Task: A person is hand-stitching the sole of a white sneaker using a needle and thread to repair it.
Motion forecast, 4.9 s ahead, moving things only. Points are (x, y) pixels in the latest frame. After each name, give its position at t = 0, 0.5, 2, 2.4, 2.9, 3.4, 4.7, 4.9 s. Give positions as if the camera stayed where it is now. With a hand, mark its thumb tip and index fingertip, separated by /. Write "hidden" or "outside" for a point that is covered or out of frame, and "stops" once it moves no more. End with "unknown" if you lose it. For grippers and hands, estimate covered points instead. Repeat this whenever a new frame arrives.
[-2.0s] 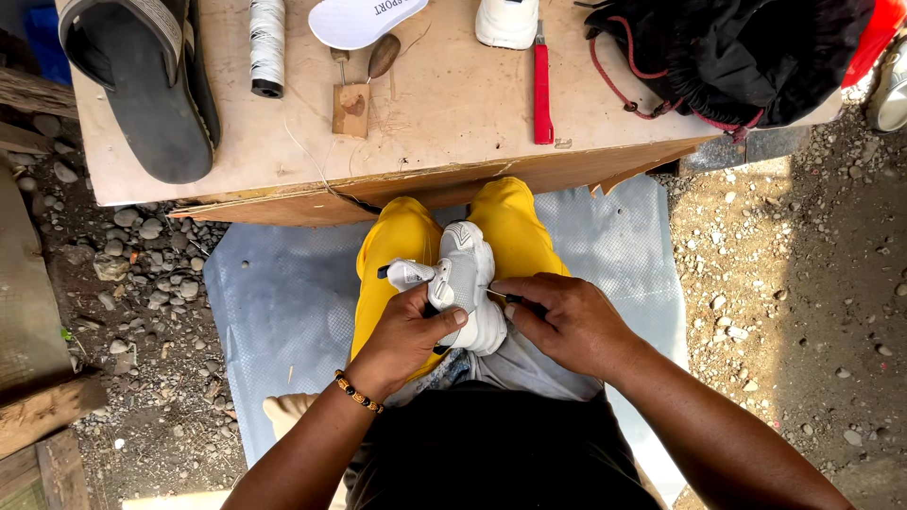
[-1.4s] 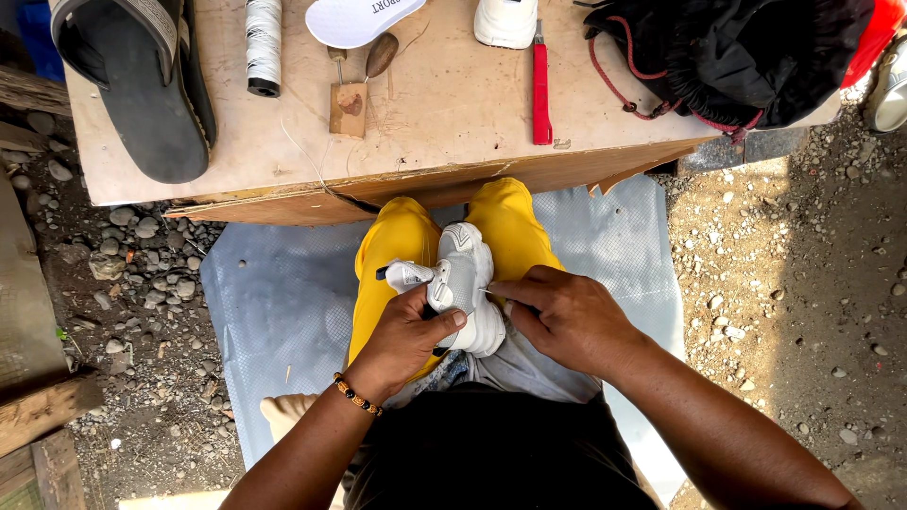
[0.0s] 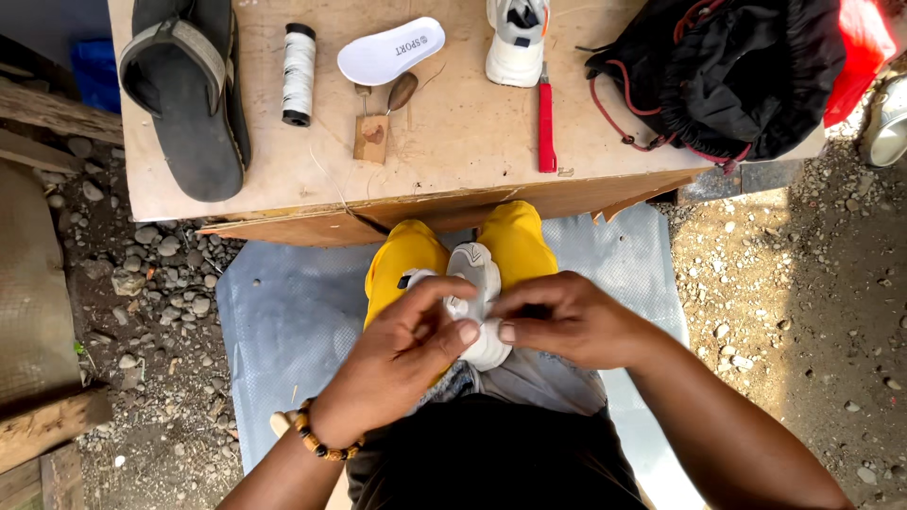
white and grey sneaker: (475, 300) (475, 300) (470, 304) (475, 296) (459, 342) (406, 236) (450, 298) (467, 310)
dark-handled stitching awl: (527, 310) (504, 299) (620, 243) (531, 284) (654, 147) (516, 331) (551, 267) (641, 218)
white stitching thread: hidden hidden (529, 280) (536, 262) (545, 238) (504, 278) (499, 274) (525, 271)
left hand: (474, 328)/(479, 299) (340, 361)/(351, 332) (475, 336)/(458, 307) (473, 329)/(477, 300) (435, 371)/(454, 354) (396, 285)/(404, 280) (447, 317)/(450, 300) (467, 324)/(471, 307)
right hand: (502, 334)/(485, 316) (510, 282)/(507, 242) (635, 259)/(600, 260) (503, 294)/(507, 252) (627, 133)/(637, 146) (476, 329)/(484, 336) (524, 263)/(515, 259) (610, 215)/(627, 193)

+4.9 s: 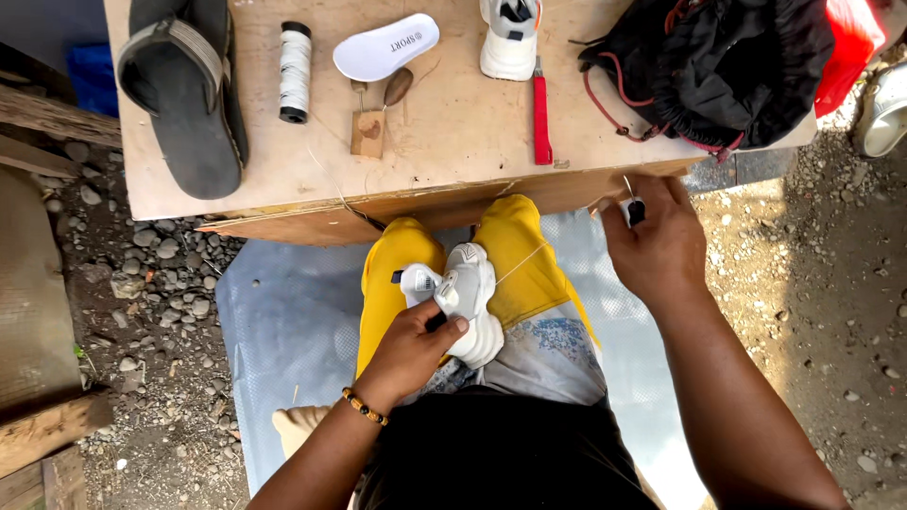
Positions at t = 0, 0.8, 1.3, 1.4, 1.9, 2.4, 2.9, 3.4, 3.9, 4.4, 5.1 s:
dark-handled stitching awl: (635, 207) (506, 309) (499, 311) (495, 311) (497, 299) (491, 294) (495, 297) (505, 297) (579, 285) (510, 300) (565, 326)
white stitching thread: (522, 262) (516, 255) (516, 255) (516, 255) hidden hidden hidden hidden (519, 265) (519, 263) (513, 293)
left hand: (464, 316)/(468, 300) (466, 321)/(470, 304) (467, 324)/(470, 306) (467, 327)/(469, 307) (462, 322)/(465, 305) (416, 342)/(429, 335) (454, 314)/(467, 304) (449, 314)/(461, 302) (462, 321)/(460, 321) (454, 321)/(450, 331) (456, 318)/(452, 326)
right hand: (604, 205)/(620, 182) (505, 314)/(484, 294) (501, 315)/(488, 308) (497, 315)/(494, 315) (493, 310)/(496, 298) (489, 300)/(504, 300) (489, 299)/(500, 297) (494, 302)/(518, 297) (577, 262)/(556, 272) (516, 303)/(509, 291) (554, 301)/(537, 304)

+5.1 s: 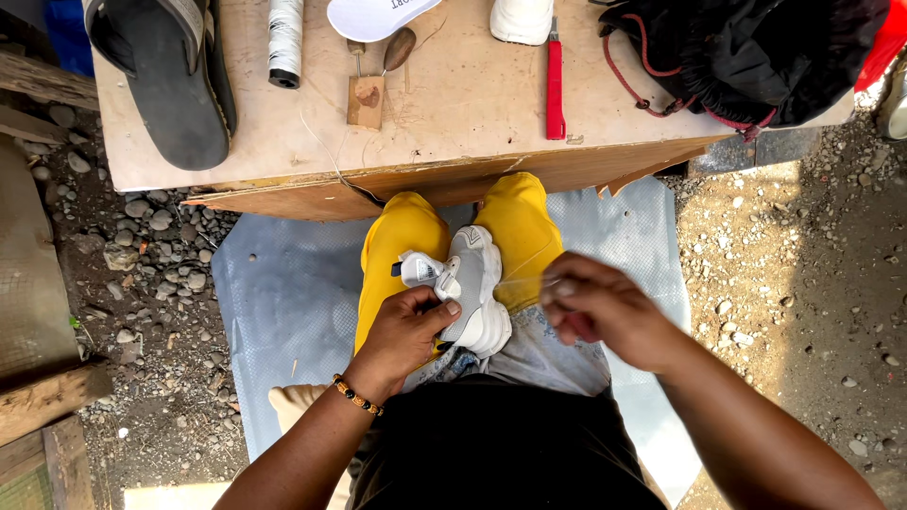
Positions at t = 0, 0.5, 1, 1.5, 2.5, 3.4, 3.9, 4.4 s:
dark-handled stitching awl: (572, 315) (593, 261) (559, 269) (506, 284) (516, 308) (492, 304) (502, 292) (511, 279)
white stitching thread: (519, 279) (524, 264) (518, 274) (520, 269) (524, 257) (524, 257) (461, 283) (401, 308)
left hand: (457, 302)/(452, 310) (459, 304)/(448, 316) (458, 296)/(459, 303) (440, 310)/(438, 306) (471, 321)/(474, 311) (472, 321)/(473, 309) (463, 315)/(460, 307) (364, 336)/(372, 321)
right hand: (562, 289)/(543, 291) (554, 264)/(542, 235) (545, 270)/(551, 275) (480, 316)/(513, 285) (516, 313)/(492, 289) (500, 313)/(487, 308) (479, 311)/(485, 293) (505, 290)/(505, 279)

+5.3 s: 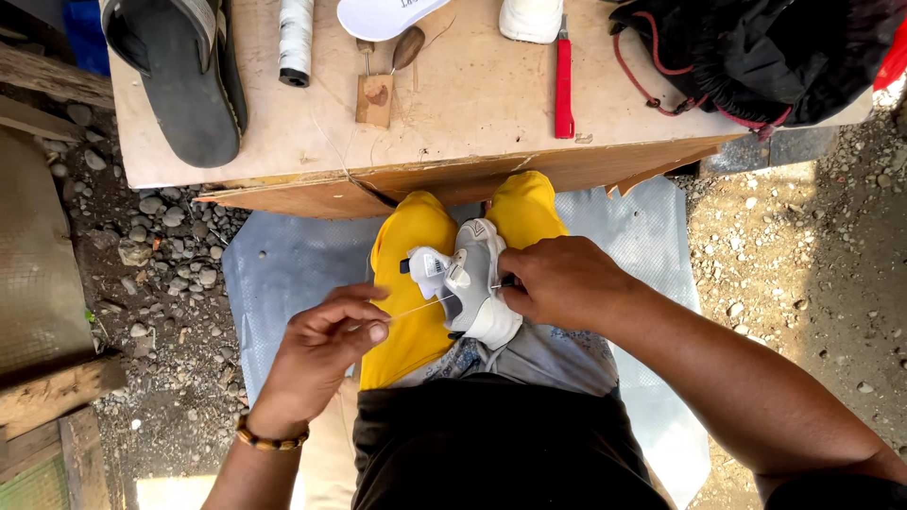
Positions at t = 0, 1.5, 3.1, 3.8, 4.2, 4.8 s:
dark-handled stitching awl: (507, 282) (533, 272) hidden (565, 292) (518, 292) (528, 300)
white stitching thread: (417, 309) (513, 267) (543, 272) (520, 287) (355, 253) (532, 257)
left hand: (379, 328)/(383, 323) (455, 300)/(463, 296) (416, 311)/(409, 312) (430, 313)/(426, 310) (397, 282)/(371, 302) (471, 311)/(480, 303)
right hand: (506, 289)/(509, 281) (500, 300)/(531, 272) unknown

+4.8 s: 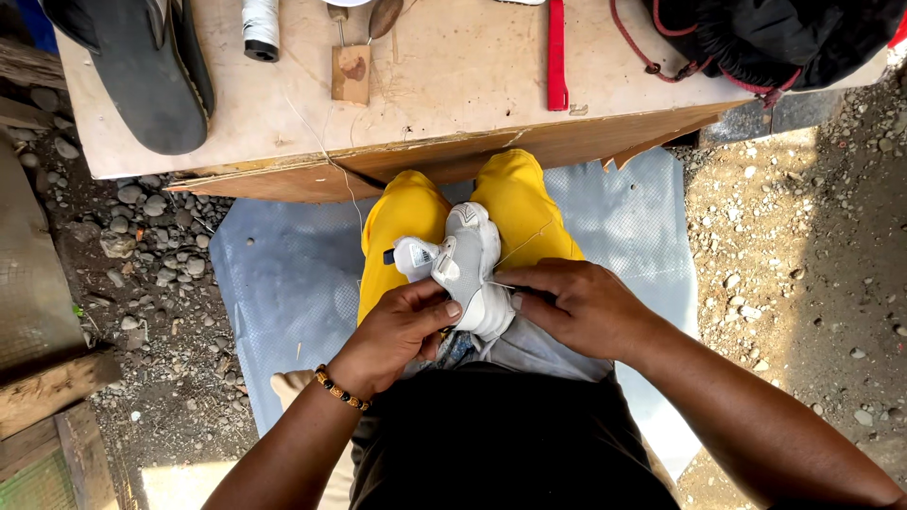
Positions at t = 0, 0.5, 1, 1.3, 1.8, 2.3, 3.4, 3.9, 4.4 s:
dark-handled stitching awl: (520, 290) (505, 292) (490, 286) (500, 269) (502, 273) (501, 271) (520, 276) (518, 268) (536, 275)
white stitching thread: (524, 244) (524, 244) (450, 289) (404, 317) (350, 227) (364, 234) (367, 282) (496, 271) (404, 289)
left hand: (462, 304)/(471, 294) (463, 314)/(475, 296) (458, 311)/(468, 291) (388, 332)/(360, 317) (419, 300)/(437, 293) (444, 290)/(463, 274) (322, 285)/(323, 267) (400, 293)/(399, 281) (389, 295)/(388, 294)
right hand: (512, 299)/(493, 275) (518, 299)/(497, 291) (490, 291)/(492, 280) (503, 281)/(499, 273) (497, 278)/(495, 268) (491, 278)/(496, 270) (512, 281)/(501, 263) (511, 274)/(496, 261) (528, 284)/(509, 274)

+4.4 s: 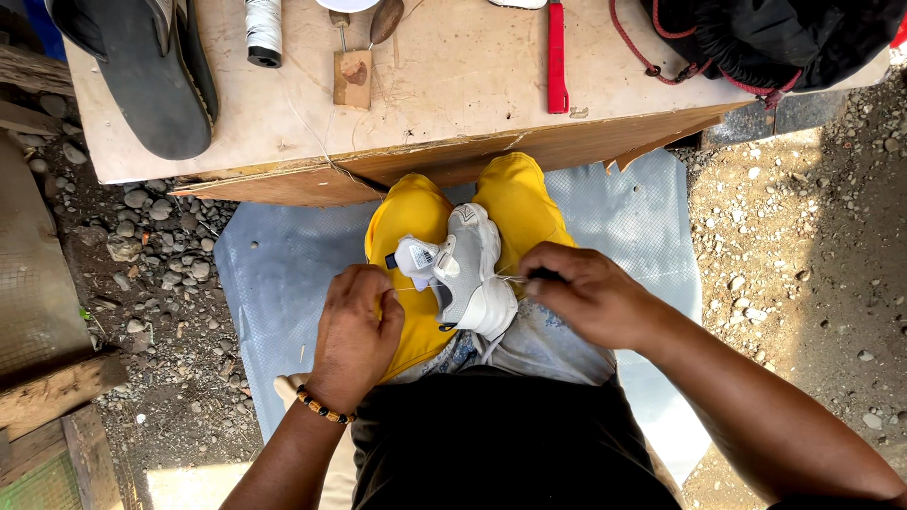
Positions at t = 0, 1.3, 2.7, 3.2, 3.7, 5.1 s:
dark-handled stitching awl: (539, 275) (544, 268) (500, 275) (500, 277) (512, 278) (516, 278)
white stitching thread: (407, 289) (350, 225) (444, 332) (404, 306) (492, 313) (397, 287)
left hand: (392, 295)/(392, 294) (432, 314)/(429, 286) (461, 304)/(469, 295) (358, 335)/(364, 325) (452, 294)/(472, 286) (379, 297)/(378, 278)
right hand: (530, 284)/(512, 274) (528, 279)/(518, 263) (493, 293)/(492, 281) (505, 284)/(512, 280) (508, 287)/(505, 273) (518, 281)/(507, 269)

